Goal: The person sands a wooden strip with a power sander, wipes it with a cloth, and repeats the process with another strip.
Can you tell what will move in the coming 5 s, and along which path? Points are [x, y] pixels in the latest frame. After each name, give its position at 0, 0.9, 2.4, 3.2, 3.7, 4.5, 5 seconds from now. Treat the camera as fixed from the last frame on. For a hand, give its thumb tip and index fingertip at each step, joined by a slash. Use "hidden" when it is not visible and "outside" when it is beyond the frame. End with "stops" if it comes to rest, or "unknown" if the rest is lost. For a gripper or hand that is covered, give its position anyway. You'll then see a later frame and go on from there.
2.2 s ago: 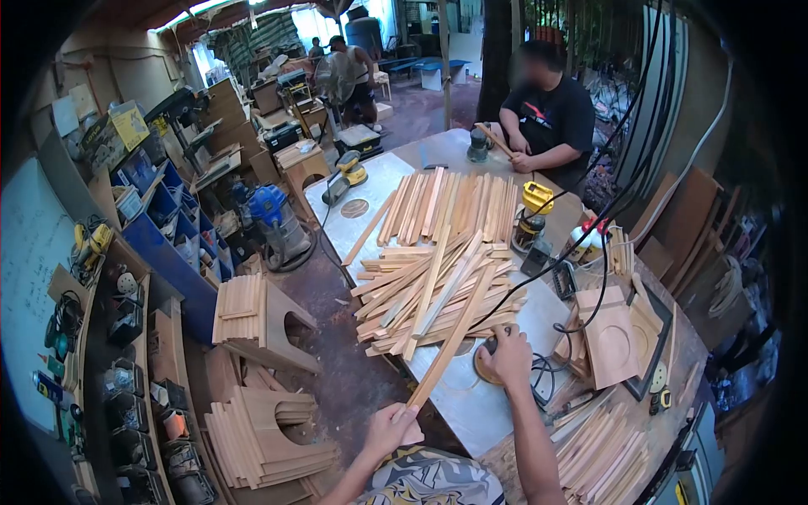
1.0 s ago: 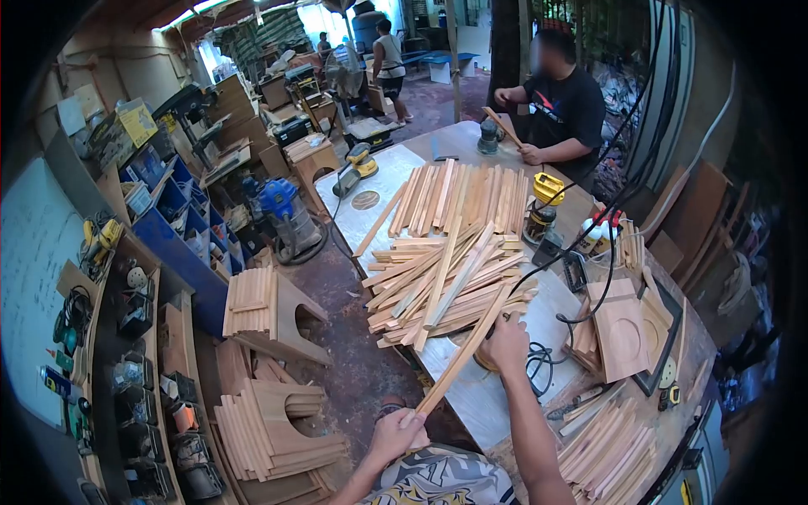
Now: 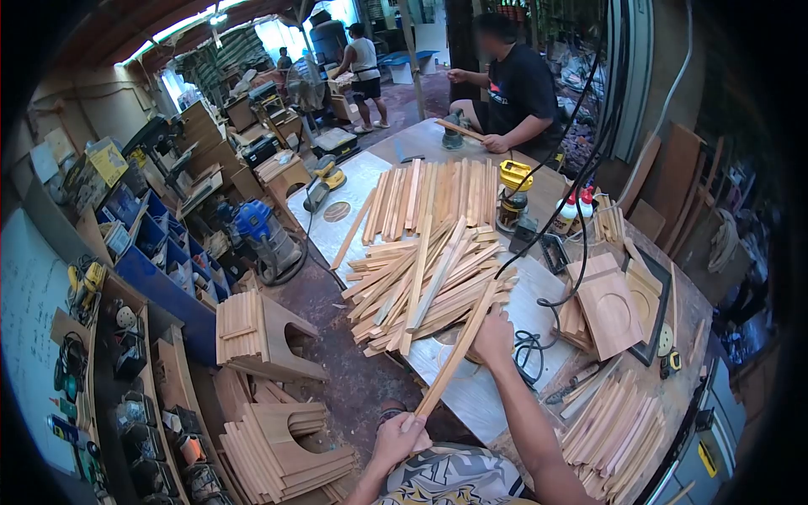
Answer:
tan wooden strip: [456, 352] [453, 361] [459, 360] [460, 364] [449, 359] [426, 395] [387, 382]
small pinkish sanding cloth: [420, 441] [419, 445] [419, 446] [418, 447] [415, 446] [355, 429] [295, 407]
left hand: [423, 414]/[417, 423] [421, 419]/[415, 428] [421, 421]/[413, 428] [421, 423]/[413, 426] [417, 421]/[410, 425] [372, 427]/[361, 422] [286, 385]/[305, 386]
right hand: [469, 329]/[482, 316] [469, 330]/[480, 308] [466, 330]/[475, 306] [465, 330]/[475, 305] [466, 329]/[477, 305] [427, 396]/[434, 377] [434, 397]/[438, 401]

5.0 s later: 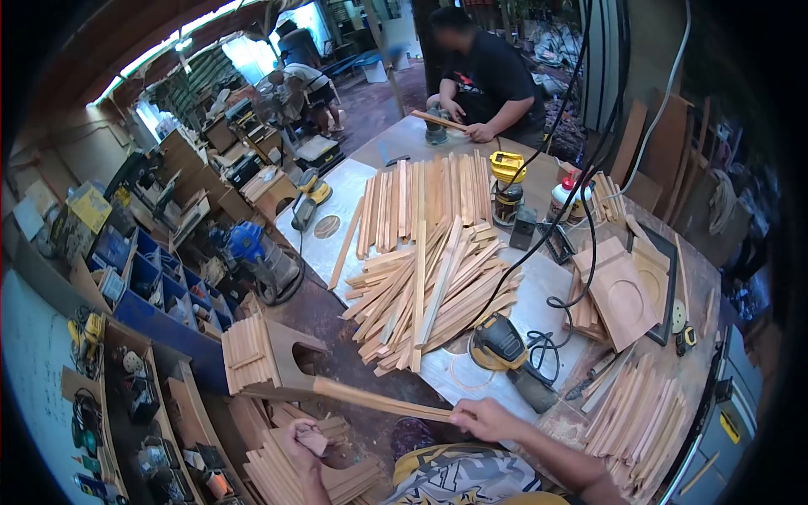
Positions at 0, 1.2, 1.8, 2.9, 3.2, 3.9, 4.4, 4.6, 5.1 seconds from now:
tan wooden strip: [401, 407] [405, 386] [397, 405] [407, 403] [403, 386] [441, 326] [464, 325] [494, 353] [500, 361]
small pinkish sanding cloth: [312, 441] [421, 403] [403, 430] [407, 427] [414, 426] [436, 425] [428, 428] [423, 436] [440, 421]
left hand: [299, 421]/[318, 419] [398, 384]/[427, 383] [381, 418]/[406, 403] [378, 416]/[410, 402] [384, 417]/[413, 401] [434, 427]/[426, 408] [436, 427]/[423, 409] [434, 436]/[419, 416] [445, 423]/[434, 393]
right hand: [451, 416]/[456, 418] [423, 413]/[423, 412] [412, 424]/[412, 424] [415, 427]/[414, 421] [421, 428]/[416, 409] [430, 404]/[434, 384] [450, 391]/[452, 360] [480, 378]/[478, 343] [469, 390]/[467, 374]

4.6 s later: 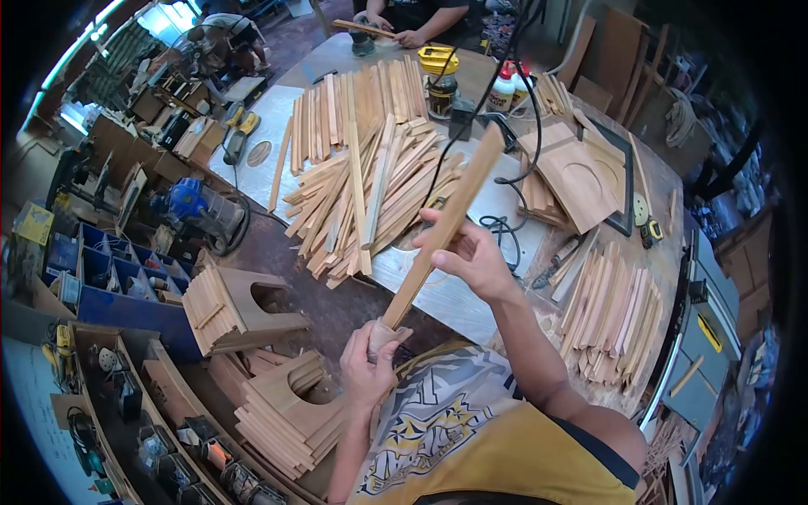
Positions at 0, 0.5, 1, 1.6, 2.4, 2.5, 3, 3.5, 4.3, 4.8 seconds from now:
tan wooden strip: [442, 230] [450, 237] [449, 246] [447, 273] [431, 281] [418, 284] [424, 302] [445, 301] [425, 300] [427, 287]
small pinkish sanding cloth: [385, 338] [397, 315] [403, 310] [390, 334] [404, 354] [400, 355] [413, 367] [431, 361] [400, 351] [401, 342]
left hand: [396, 336]/[376, 317] [403, 316]/[384, 285] [408, 315]/[393, 309] [398, 341]/[387, 322] [421, 354]/[408, 349] [416, 351]/[403, 351] [429, 362]/[410, 360] [423, 360]/[418, 347] [406, 353]/[402, 332] [411, 343]/[399, 331]
right hand: [430, 254]/[421, 219] [420, 271]/[416, 255] [423, 273]/[420, 262] [427, 288]/[423, 279] [413, 304]/[410, 298] [408, 299]/[407, 288] [432, 235]/[414, 235] [467, 221]/[452, 237] [471, 209]/[450, 226] [469, 201]/[447, 217]

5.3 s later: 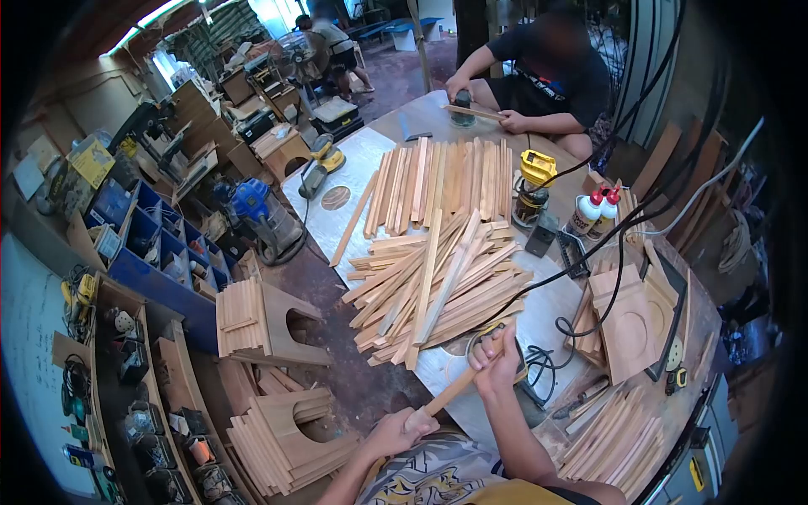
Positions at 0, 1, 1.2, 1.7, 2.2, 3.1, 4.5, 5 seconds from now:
yellow and black orbital sander: [495, 350] [491, 351] [490, 352] [489, 352] [489, 355] [485, 388] [464, 420] [477, 412]
tan wooden strip: [460, 383] [423, 419] [416, 430] [444, 444] [448, 456] [453, 413] [458, 439] [462, 434]
small pinkish sanding cloth: [418, 420] [392, 462] [385, 469] [408, 473] [415, 479] [434, 426] [446, 450] [449, 449]
left hand: [432, 426]/[422, 422] [402, 463]/[397, 458] [398, 473]/[389, 467] [410, 475]/[404, 474] [419, 479]/[415, 479] [424, 434]/[420, 429] [442, 462]/[437, 457] [447, 461]/[444, 455]
right hand: [516, 324]/[495, 334] [479, 351]/[489, 319] [478, 351]/[490, 317] [478, 348]/[492, 314] [475, 347]/[488, 316] [478, 390]/[478, 358] [462, 429]/[453, 410] [473, 420]/[467, 400]

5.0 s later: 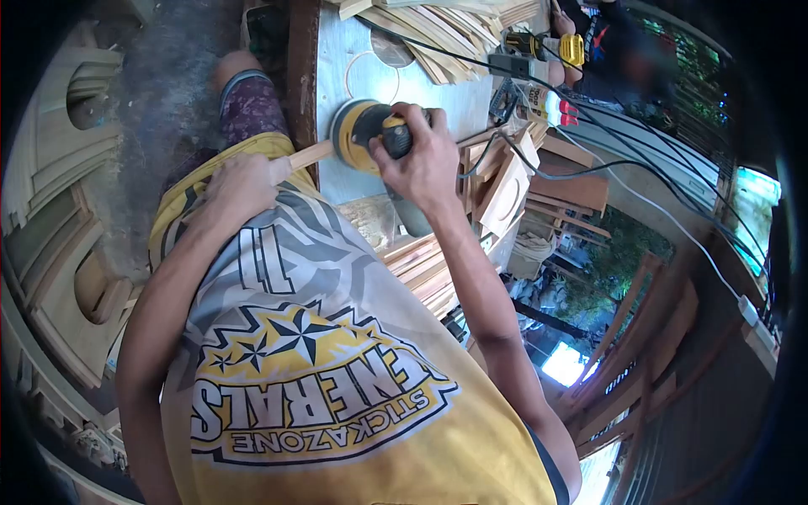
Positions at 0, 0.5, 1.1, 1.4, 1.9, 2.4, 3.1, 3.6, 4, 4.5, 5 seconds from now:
yellow and black orbital sander: [375, 135] [387, 124] [451, 108] [397, 110] [378, 124] [383, 134] [331, 157] [419, 113] [419, 119] [415, 126] [418, 104]
tan wooden strip: [312, 155] [312, 145] [323, 138] [316, 143] [304, 159] [306, 162] [275, 166] [290, 112] [326, 127] [311, 134] [319, 128]
small pinkish sanding cloth: [279, 169] [277, 164] [257, 169] [256, 171] [260, 179] [265, 178] [257, 174] [195, 197] [192, 226] [213, 199] [260, 160]
left hand: [269, 187]/[264, 176] [266, 177]/[258, 172] [255, 183]/[243, 177] [253, 180]/[239, 176] [259, 198]/[246, 187] [268, 196]/[254, 186] [256, 192]/[244, 185] [215, 210]/[192, 204] [222, 241]/[200, 234] [232, 216]/[208, 210] [257, 175]/[243, 167]
right hand: [380, 141]/[399, 109] [390, 129]/[407, 97] [445, 101]/[471, 78] [398, 107]/[422, 76] [380, 122]/[400, 92] [383, 139]/[402, 108] [343, 167]/[357, 130] [424, 103]/[450, 83] [416, 108]/[445, 83] [414, 116]/[444, 91] [422, 104]/[445, 74]

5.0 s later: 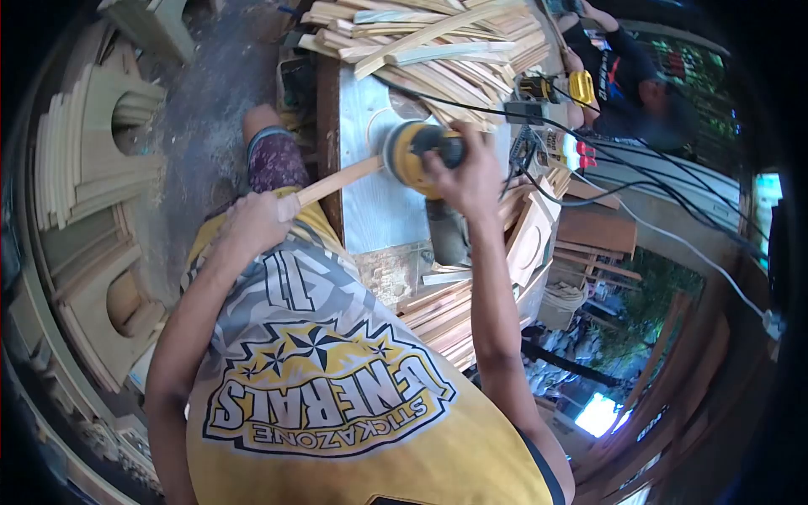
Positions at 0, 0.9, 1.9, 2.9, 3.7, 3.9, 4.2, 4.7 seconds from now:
yellow and black orbital sander: [425, 157] [459, 174] [484, 151] [503, 165] [491, 176] stops
tan wooden strip: [338, 181] [230, 104] [525, 42] stops
small pinkish sanding cloth: [288, 207] [139, 196] outside outside [502, 34] [499, 25] [459, 42] outside
pale yellow wooden strip: [429, 34] [429, 34] [429, 34] [429, 34] [499, 48] [506, 45] [464, 68] [498, 0]
left hand: [285, 220]/[273, 212] [162, 199]/[149, 195] [504, 3]/outside outside [495, 42]/[496, 38] [493, 32]/[491, 28] [454, 41]/[457, 45] outside
right hand: [430, 156]/[450, 126] [455, 163]/[485, 150] [480, 145]/[506, 149] [510, 161]/[522, 176] [414, 10]/[416, 47] [416, 12]/[408, 43] [441, 36]/[442, 78] [435, 48]/[439, 53]

